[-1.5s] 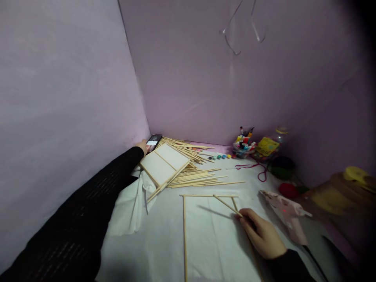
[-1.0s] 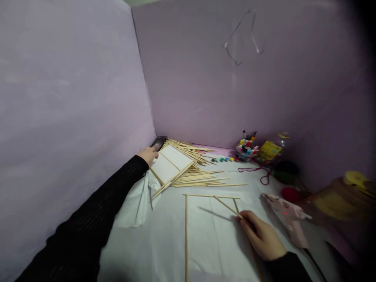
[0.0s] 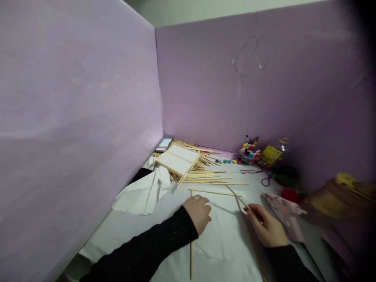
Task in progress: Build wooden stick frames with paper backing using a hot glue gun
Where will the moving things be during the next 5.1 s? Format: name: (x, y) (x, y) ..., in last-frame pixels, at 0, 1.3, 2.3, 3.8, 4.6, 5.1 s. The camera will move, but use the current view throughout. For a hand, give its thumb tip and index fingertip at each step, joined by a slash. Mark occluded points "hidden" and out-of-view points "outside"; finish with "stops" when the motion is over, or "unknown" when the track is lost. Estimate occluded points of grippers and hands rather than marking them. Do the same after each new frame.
wooden stick: (237, 197) (246, 191) (249, 190) (235, 189) stops
left hand: (210, 221)/(210, 213) (193, 203)/(193, 189) (188, 202)/(190, 186) stops
right hand: (248, 211)/(246, 209) (249, 205)/(248, 205) (245, 203)/(246, 201) (241, 210)/(240, 196) (240, 209)/(243, 194) (240, 209)/(243, 194)

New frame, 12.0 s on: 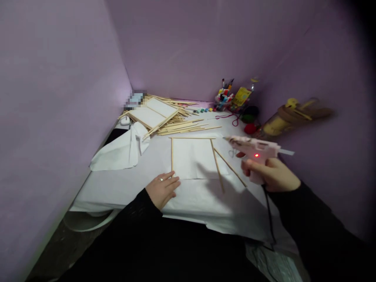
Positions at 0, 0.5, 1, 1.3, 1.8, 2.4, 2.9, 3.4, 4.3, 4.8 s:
pink hot glue gun: (256, 152) (219, 174) (190, 178) (187, 180) (189, 180) (189, 180) (190, 180) (192, 180) (198, 181) (203, 182)
left hand: (175, 191)/(180, 183) (169, 192)/(175, 186) (170, 194)/(173, 193) stops
right hand: (243, 161)/(239, 158) (212, 181)/(208, 178) (188, 189)/(184, 181) (186, 188)/(182, 184) (186, 188)/(185, 186) (186, 188)/(183, 184) (187, 188)/(187, 189) (189, 188)/(189, 186) (195, 190)/(195, 190) (200, 190)/(198, 185)

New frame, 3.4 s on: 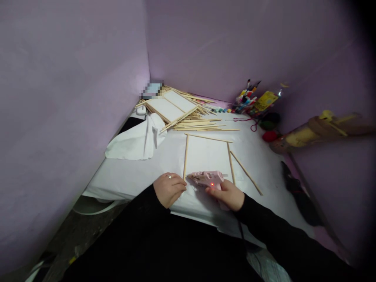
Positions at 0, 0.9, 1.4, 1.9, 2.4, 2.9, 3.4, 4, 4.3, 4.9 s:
pink hot glue gun: (210, 180) (216, 182) (220, 184) (228, 186) (232, 187) (227, 186) (228, 185) (233, 186) (235, 187) (240, 189)
right hand: (205, 189)/(202, 186) (211, 191)/(209, 191) (216, 191)/(211, 186) (223, 194)/(217, 188) (227, 195)/(223, 195) (221, 192)/(227, 201) (222, 192)/(228, 201) (225, 194)/(227, 200) (228, 194)/(225, 197) (233, 194)/(240, 207)

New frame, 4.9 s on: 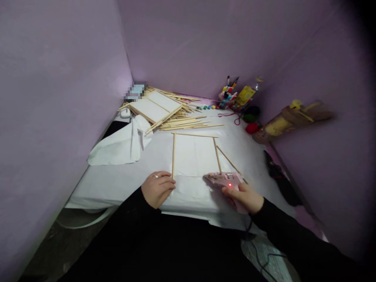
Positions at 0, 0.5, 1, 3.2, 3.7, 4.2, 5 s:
wooden stick: (232, 164) (232, 164) (232, 164) (232, 164) (232, 164) (232, 164) (240, 165)
pink hot glue gun: (227, 182) (233, 183) (240, 183) hidden (251, 134) stops
right hand: (220, 188)/(228, 199) (225, 189)/(233, 200) (233, 189)/(226, 189) unknown

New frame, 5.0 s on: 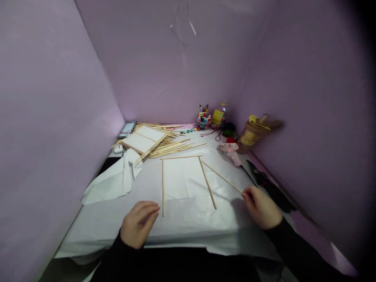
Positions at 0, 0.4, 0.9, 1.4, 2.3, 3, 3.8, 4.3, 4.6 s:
wooden stick: (224, 179) (195, 208) (191, 199) (192, 197) (187, 197) stops
left hand: (156, 210)/(159, 207) (165, 208)/(167, 208) (161, 202)/(164, 203) (164, 205)/(164, 200) stops
right hand: (240, 193)/(241, 197) (227, 210)/(223, 212) (220, 200)/(217, 198) (219, 193)/(218, 193) (211, 193)/(210, 193) (209, 197)/(208, 192) stops

